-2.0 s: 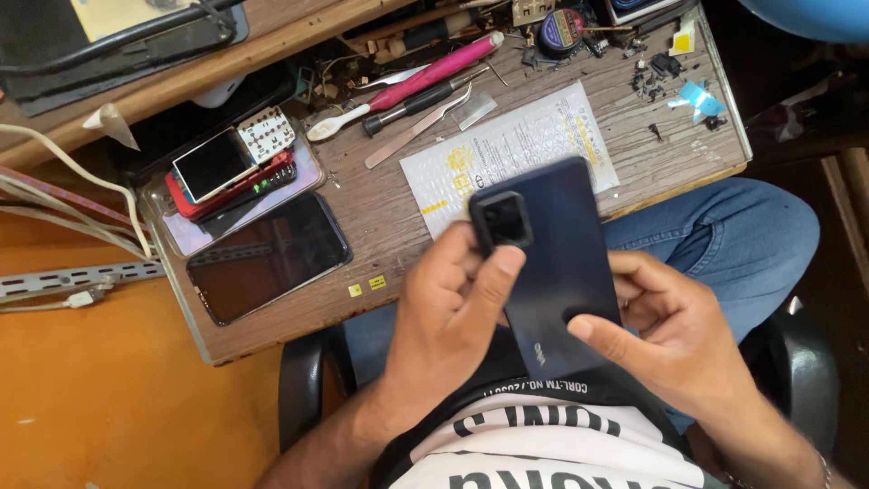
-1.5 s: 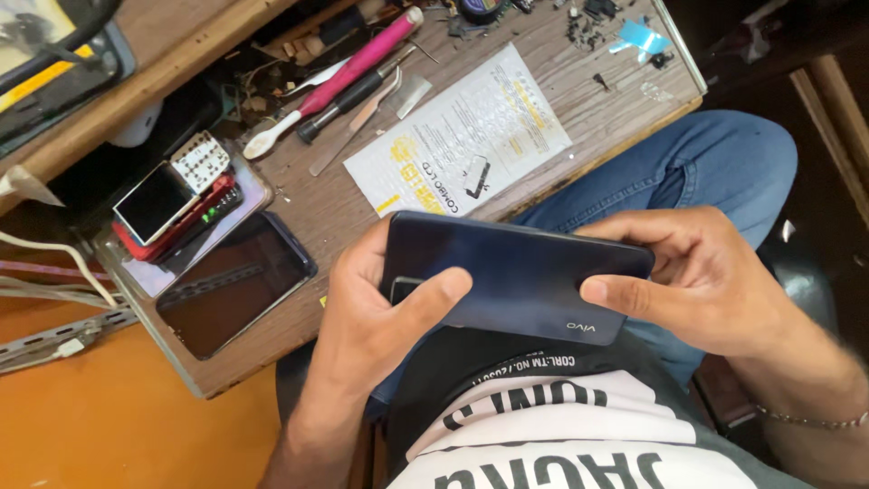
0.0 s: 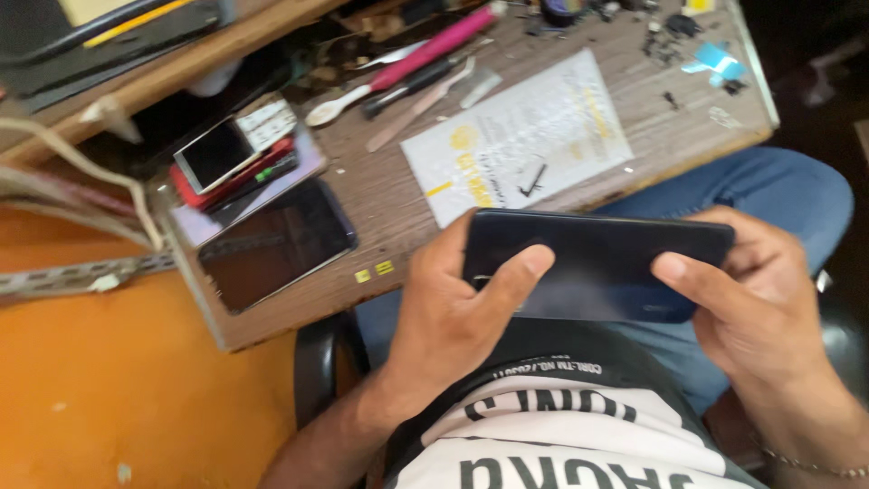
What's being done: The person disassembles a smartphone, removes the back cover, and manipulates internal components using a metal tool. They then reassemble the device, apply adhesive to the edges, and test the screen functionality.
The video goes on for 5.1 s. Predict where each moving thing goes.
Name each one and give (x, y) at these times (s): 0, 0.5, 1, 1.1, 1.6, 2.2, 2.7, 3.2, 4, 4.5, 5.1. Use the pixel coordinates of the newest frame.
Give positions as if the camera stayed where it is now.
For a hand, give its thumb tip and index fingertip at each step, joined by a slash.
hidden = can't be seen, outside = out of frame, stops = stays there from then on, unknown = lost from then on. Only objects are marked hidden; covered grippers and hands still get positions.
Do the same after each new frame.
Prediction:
dark blue Vivo smartphone: (595, 266) (598, 277) (607, 302) (608, 284) (631, 255) (638, 263) (652, 263) (647, 249) (605, 239) (589, 254) (623, 266)
left hand: (534, 254)/(533, 235) (497, 251)/(519, 247) (583, 326)/(566, 294) (616, 305)/(601, 275) (649, 273)/(644, 242) (661, 279)/(644, 250) (650, 274)/(625, 271) (631, 285)/(579, 283) (546, 273)/(539, 251) (518, 256)/(540, 261) (566, 321)/(579, 263)
right hand: (668, 265)/(667, 243) (676, 274)/(680, 263) (636, 296)/(625, 266) (672, 273)/(654, 232) (726, 236)/(713, 194) (709, 229)/(701, 176) (738, 215)/(716, 181) (704, 221)/(677, 187) (696, 168)/(671, 159) (665, 237)/(632, 249) (684, 264)/(681, 232)

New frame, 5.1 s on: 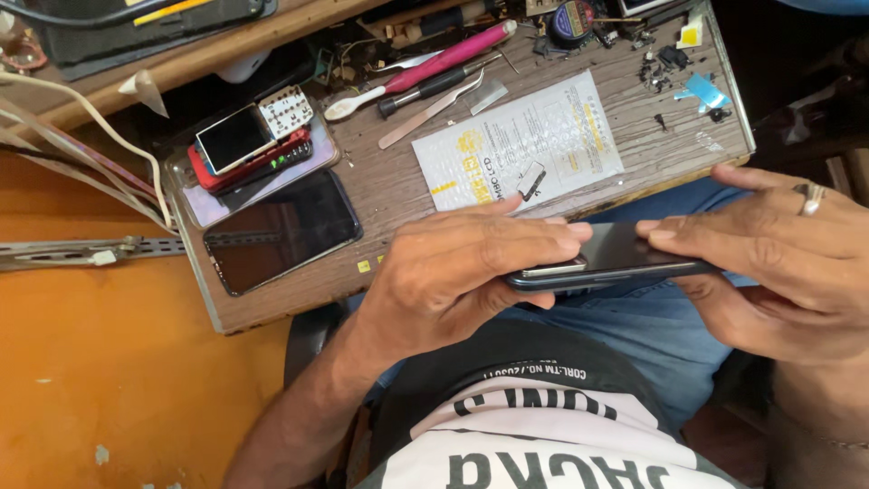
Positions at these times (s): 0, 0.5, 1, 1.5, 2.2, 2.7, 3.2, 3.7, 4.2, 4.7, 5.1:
dark blue Vivo smartphone: (611, 258) (605, 282) (593, 269) (596, 268) (591, 268) (564, 242) (559, 191) (564, 191) (583, 269) (557, 242) (564, 264)
left hand: (557, 304)/(571, 248) (580, 306)/(584, 258) (558, 247)/(551, 227) (561, 239)/(550, 222) (557, 234)/(550, 219) (532, 197)/(526, 193) (507, 139)/(518, 131) (505, 144)/(509, 136) (554, 294)/(542, 272) (544, 271)/(533, 239) (554, 283)/(536, 254)
right hand: (667, 263)/(665, 231) (647, 284)/(654, 247) (624, 285)/(625, 231) (623, 280)/(641, 194) (621, 275)/(615, 226) (596, 243)/(582, 185) (587, 173)/(575, 110) (591, 178)/(560, 114) (599, 260)/(539, 149) (700, 246)/(717, 189) (690, 266)/(704, 220)

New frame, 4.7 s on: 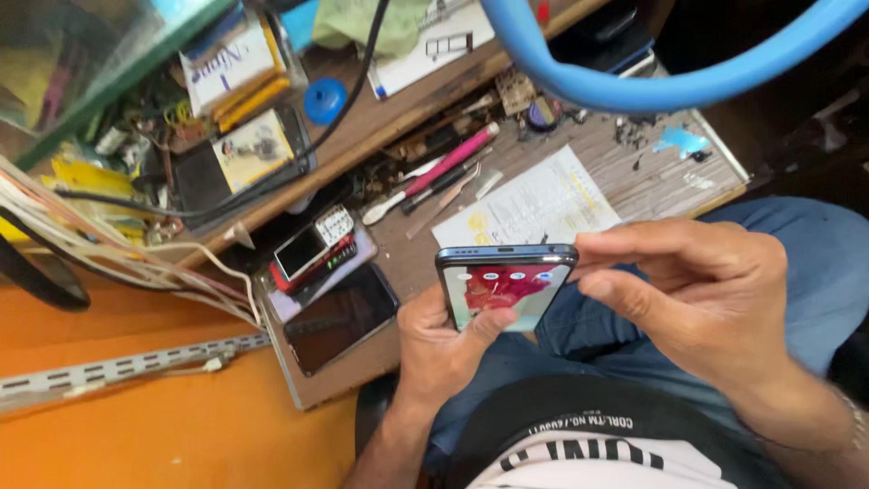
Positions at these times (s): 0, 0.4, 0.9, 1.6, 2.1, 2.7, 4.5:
dark blue Vivo smartphone: (505, 289) (514, 305) (511, 306) (508, 314) (417, 360) (439, 336) (394, 368)
left hand: (508, 314)/(501, 291) (517, 322)/(507, 302) (521, 330)/(511, 305) (505, 346)/(519, 312) (417, 386)/(434, 351) (438, 374)/(457, 331) (389, 397)/(415, 357)
right hand: (596, 274)/(596, 231) (590, 290)/(590, 254) (587, 305)/(588, 259) (567, 311)/(555, 251) (529, 253)/(513, 225) (463, 244)/(434, 222) unknown

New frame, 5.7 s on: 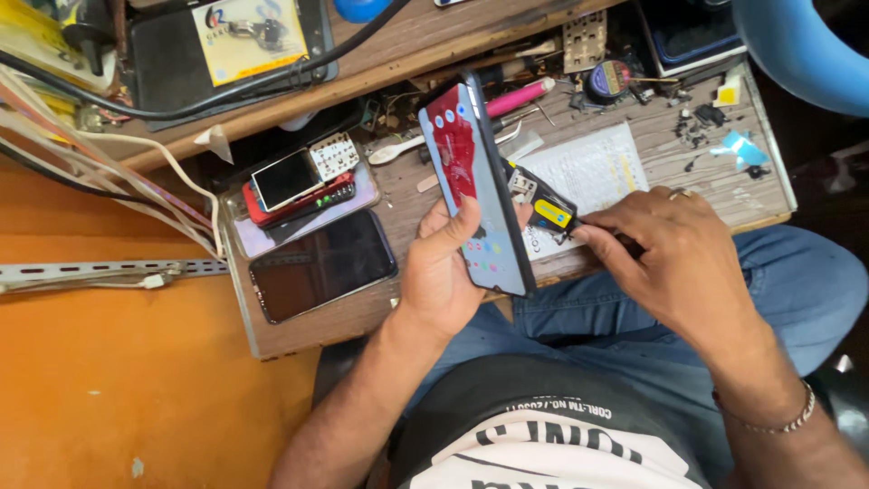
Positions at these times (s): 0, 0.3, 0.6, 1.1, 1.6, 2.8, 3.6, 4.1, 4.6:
dark blue Vivo smartphone: (475, 187) (485, 186) (483, 183) (483, 161) (479, 161) (478, 178) (478, 162) (481, 184) (445, 253)
black and yellow glue tube: (530, 197) (536, 199) (537, 202) (543, 190) (542, 190) (540, 200) (542, 193) (554, 194) (611, 207)
left hand: (466, 205)/(492, 190) (476, 203)/(500, 190) (471, 201)/(498, 187) (482, 190)/(501, 173) (475, 192)/(493, 173) (479, 196)/(492, 169) (477, 189)/(489, 170) (489, 203)/(495, 175) (454, 277)/(463, 242)
right hand: (582, 239)/(595, 229) (580, 238)/(590, 224) (592, 228)/(599, 219) (590, 227)/(602, 222) (589, 232)/(612, 223) (599, 246)/(615, 213) (655, 175)/(668, 165) (553, 214)/(548, 168) (607, 216)/(618, 195)

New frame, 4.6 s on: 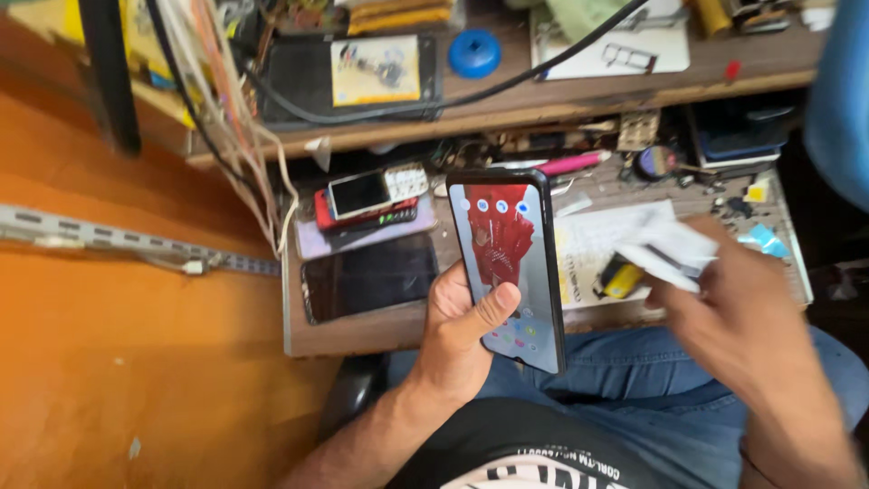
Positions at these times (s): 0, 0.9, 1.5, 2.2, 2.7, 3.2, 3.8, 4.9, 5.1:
dark blue Vivo smartphone: (506, 269) (544, 342) (547, 337) (549, 340) (551, 342) stops
black and yellow glue tube: (654, 258) (694, 409) (700, 404) (699, 406) (702, 410) (696, 417) stops
left hand: (512, 291)/(522, 262) (547, 362)/(562, 341) (550, 357)/(561, 342) (554, 361)/(569, 338) (553, 361)/(563, 347) (558, 365)/(570, 344) stops
right hand: (652, 265)/(662, 249) (651, 377)/(695, 359) (665, 374)/(672, 349) (660, 379)/(671, 349) (667, 381)/(678, 355) (663, 392)/(687, 367) (689, 407)/(683, 370) (706, 403)/(687, 360) (675, 419)/(698, 379)

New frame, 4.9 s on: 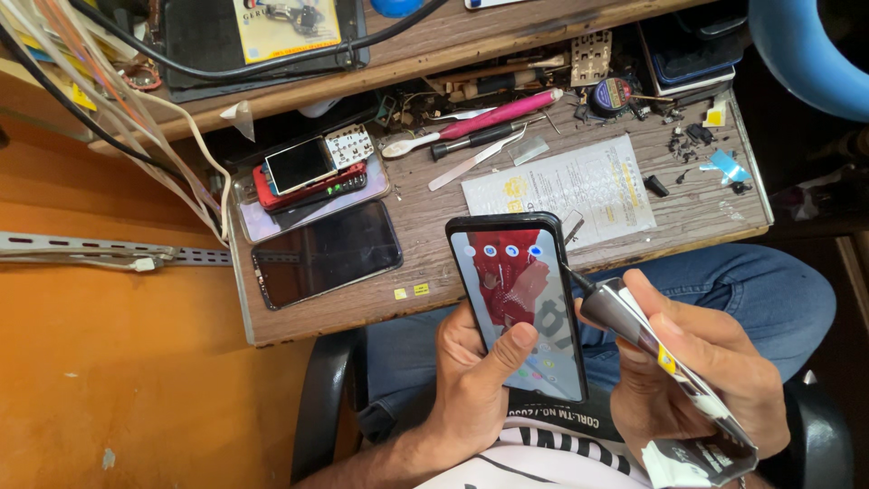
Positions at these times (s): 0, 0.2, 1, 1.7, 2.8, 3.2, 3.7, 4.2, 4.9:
dark blue Vivo smartphone: (517, 307) (518, 307) (522, 311) (526, 314) (525, 314) (528, 317) (532, 320) stops
black and yellow glue tube: (665, 360) (666, 361) (669, 360) (679, 357) (681, 362) (686, 359) (694, 362) (707, 366) (722, 372)
left hand: (524, 329)/(533, 309) (525, 329)/(533, 308) (529, 332)/(538, 317) (535, 336)/(540, 320) (534, 335)/(540, 320) (538, 339)/(544, 325) (541, 342)/(548, 321) stops
right hand: (674, 344)/(654, 304) (644, 363)/(662, 322) (670, 314)/(603, 316) (693, 326)/(630, 316) (683, 317)/(606, 318) (693, 322)/(622, 306) (698, 317)/(617, 317) (715, 325)/(638, 300) (723, 329)/(647, 289)

